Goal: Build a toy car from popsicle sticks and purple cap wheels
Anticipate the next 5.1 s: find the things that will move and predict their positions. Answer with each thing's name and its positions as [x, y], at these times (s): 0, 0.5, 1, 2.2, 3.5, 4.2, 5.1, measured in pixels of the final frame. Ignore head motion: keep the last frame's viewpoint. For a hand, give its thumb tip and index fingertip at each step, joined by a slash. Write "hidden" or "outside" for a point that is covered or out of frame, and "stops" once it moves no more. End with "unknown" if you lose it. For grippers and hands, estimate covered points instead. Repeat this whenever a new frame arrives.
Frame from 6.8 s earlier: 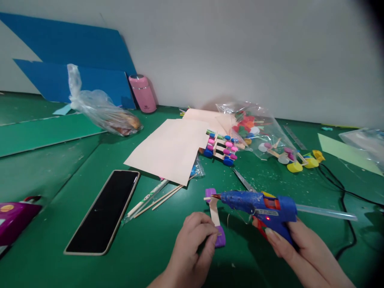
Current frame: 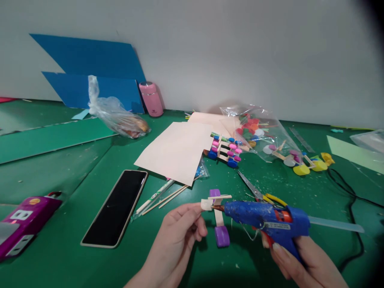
small cream paper piece: [206, 205] [208, 207] [202, 198] hidden [211, 198] [211, 198] hidden
left hand: [203, 204]/[209, 212] [204, 206]/[207, 222] [199, 197]/[203, 203] [210, 201]/[214, 202] [211, 211]/[215, 202] [206, 201]/[210, 195] [207, 198]/[214, 198]

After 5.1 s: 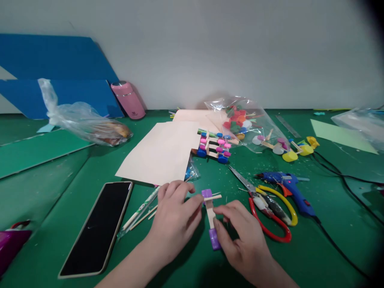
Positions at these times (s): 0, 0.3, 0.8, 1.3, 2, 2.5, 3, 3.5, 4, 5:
left hand: [197, 203]/[204, 202] [200, 202]/[204, 203] [198, 202]/[202, 200] [199, 200]/[203, 199] [205, 205]/[206, 203] [199, 196]/[200, 202] [202, 197]/[200, 204] [198, 196]/[197, 204] [201, 199]/[203, 206] [207, 200]/[207, 205]
right hand: [221, 222]/[213, 213] [209, 225]/[204, 215] [219, 219]/[211, 206] [210, 205]/[202, 198] [211, 201]/[203, 199] [211, 202]/[202, 200] [210, 203]/[203, 202] [210, 202]/[203, 201] [211, 202]/[202, 202] [211, 205]/[204, 199]

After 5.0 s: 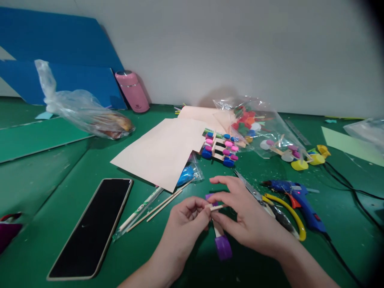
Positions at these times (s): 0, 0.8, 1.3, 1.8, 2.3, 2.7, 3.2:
popsicle stick car with purple cap wheels: [218, 228] [219, 226] [221, 224] [221, 224] [221, 224] [225, 225] [215, 218]
left hand: [214, 208]/[213, 213] [212, 210]/[216, 213] [207, 210]/[214, 211] [207, 209]/[210, 212] [211, 210]/[216, 210] [214, 208]/[220, 210] [209, 204]/[214, 203]
right hand: [217, 214]/[210, 207] [220, 210]/[218, 209] [219, 208]/[213, 206] [222, 207]/[212, 206] [227, 212]/[219, 201] [261, 220]/[258, 224] [298, 213]/[304, 201]

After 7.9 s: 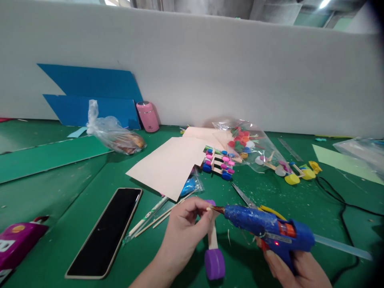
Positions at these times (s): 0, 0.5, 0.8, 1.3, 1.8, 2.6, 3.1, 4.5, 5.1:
popsicle stick car with purple cap wheels: [212, 238] [211, 238] [211, 237] [207, 231] [210, 239] [208, 236] [208, 235] [209, 239] [210, 238]
left hand: [214, 211]/[214, 214] [214, 211]/[214, 212] [212, 210]/[212, 213] [208, 214]/[208, 214] [209, 222]/[211, 221] [198, 220]/[203, 215] [200, 208]/[200, 217] [198, 218]/[199, 225] [199, 218]/[200, 225]

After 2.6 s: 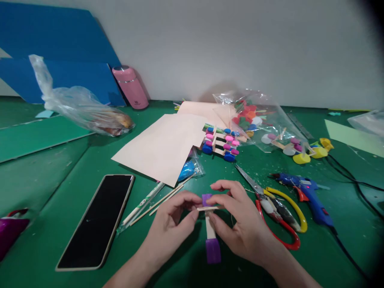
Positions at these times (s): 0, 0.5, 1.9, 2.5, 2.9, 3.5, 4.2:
left hand: [197, 210]/[204, 205] [200, 197]/[201, 208] [198, 208]/[199, 215] [199, 209]/[201, 215] [200, 220]/[206, 217] [200, 207]/[201, 217] [200, 216]/[202, 219]
right hand: [215, 214]/[207, 206] [216, 216]/[207, 205] [217, 212]/[212, 214] [217, 213]/[212, 215] [217, 214]/[210, 213] [217, 215]/[210, 215] [215, 214]/[208, 212]

